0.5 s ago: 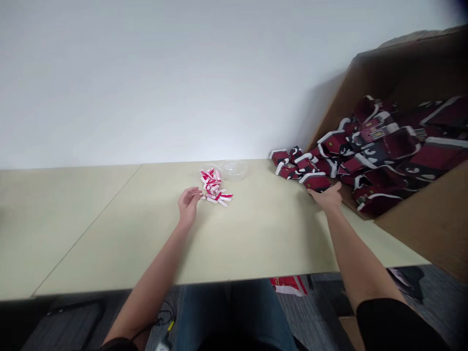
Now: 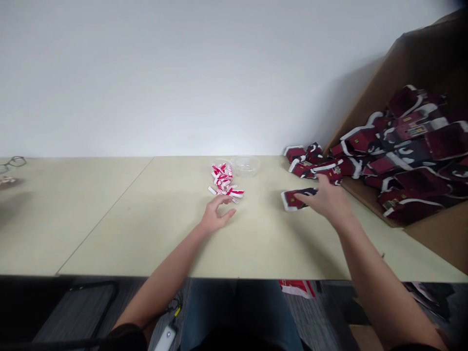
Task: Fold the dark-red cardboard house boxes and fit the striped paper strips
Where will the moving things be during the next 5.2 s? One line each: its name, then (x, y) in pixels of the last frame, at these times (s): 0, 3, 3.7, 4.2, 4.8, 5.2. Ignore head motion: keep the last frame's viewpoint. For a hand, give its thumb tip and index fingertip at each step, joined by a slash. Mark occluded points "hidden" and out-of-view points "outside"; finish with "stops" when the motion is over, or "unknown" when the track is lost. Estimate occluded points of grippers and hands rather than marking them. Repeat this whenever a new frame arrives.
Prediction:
dark-red cardboard house box: (298, 199) (243, 217) (223, 201) (223, 202) (222, 197) (223, 197)
left hand: (235, 211)/(232, 201) (238, 221)/(238, 201) (218, 204)/(214, 187) (224, 208)/(215, 187) (227, 203)/(214, 189) (230, 205)/(215, 190)
right hand: (295, 195)/(315, 177) (288, 151)/(280, 140) (247, 194)/(240, 193) (250, 195)/(245, 192) (238, 191)/(237, 187) (234, 193)/(235, 192)

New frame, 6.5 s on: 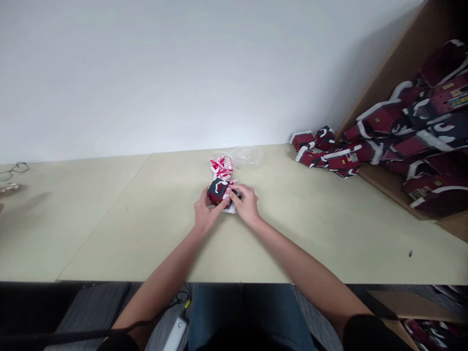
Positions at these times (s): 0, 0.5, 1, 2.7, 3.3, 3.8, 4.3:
dark-red cardboard house box: (221, 195) (221, 196) (225, 204) hidden hidden hidden hidden
red-and-white striped paper strip: (227, 194) (221, 196) (224, 206) hidden hidden hidden hidden
large brown cardboard carton: (424, 117) (424, 117) (424, 117) outside outside outside outside
pile of dark-red house boxes: (408, 133) (408, 133) (408, 133) (408, 133) (440, 119) (427, 123) (429, 123)
left hand: (228, 199)/(215, 187) (222, 199)/(212, 182) (223, 211)/(217, 187) unknown
right hand: (228, 190)/(227, 189) (227, 194)/(234, 174) (226, 209)/(227, 189) outside outside outside outside

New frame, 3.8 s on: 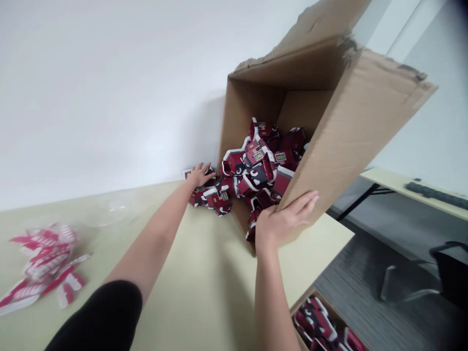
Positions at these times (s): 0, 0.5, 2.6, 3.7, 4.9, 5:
large brown cardboard carton: (311, 141) (303, 140) (308, 140) (297, 141) stops
pile of dark-red house boxes: (252, 174) (254, 173) (229, 182) (220, 189) (212, 195) (209, 197)
left hand: (216, 172)/(210, 162) (216, 173)/(213, 167) (270, 177)/(263, 164) (235, 227)/(205, 210) (228, 227)/(224, 217) (226, 228)/(223, 220)
right hand: (277, 212)/(317, 188) (276, 212)/(317, 189) (263, 217)/(294, 193) (256, 218)/(284, 191) (249, 221)/(269, 194) (247, 222)/(264, 194)

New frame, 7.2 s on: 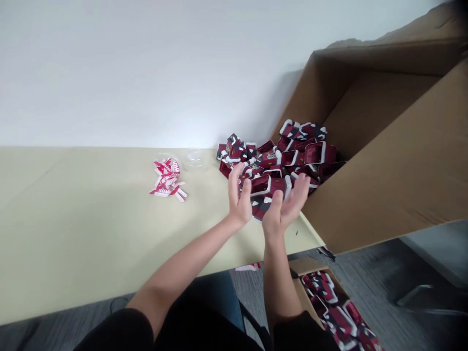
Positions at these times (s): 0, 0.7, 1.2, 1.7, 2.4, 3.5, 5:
dark-red cardboard house box: (263, 208) (263, 208) (263, 208) (263, 208) (260, 211) (141, 205) (147, 208)
left hand: (245, 180)/(243, 164) (52, 205)/(73, 190) (84, 199)/(108, 176) (149, 237)/(162, 215) (170, 210)/(178, 197) (139, 203)/(131, 184) (140, 196)/(147, 192)
right hand: (280, 193)/(310, 177) (12, 203)/(55, 172) (102, 195)/(92, 164) (144, 212)/(145, 187) (247, 210)/(273, 201) (196, 208)/(193, 203) (159, 206)/(150, 202)

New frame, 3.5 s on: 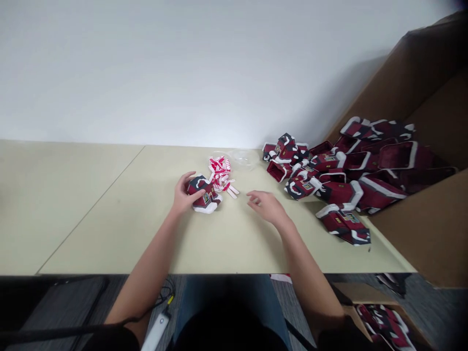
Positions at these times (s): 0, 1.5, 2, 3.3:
dark-red cardboard house box: (204, 193) (211, 197) stops
left hand: (206, 191)/(196, 174) (207, 185)/(208, 183) stops
right hand: (251, 203)/(246, 198) (223, 196)/(216, 191) (223, 196)/(216, 197) (222, 198)/(213, 199)

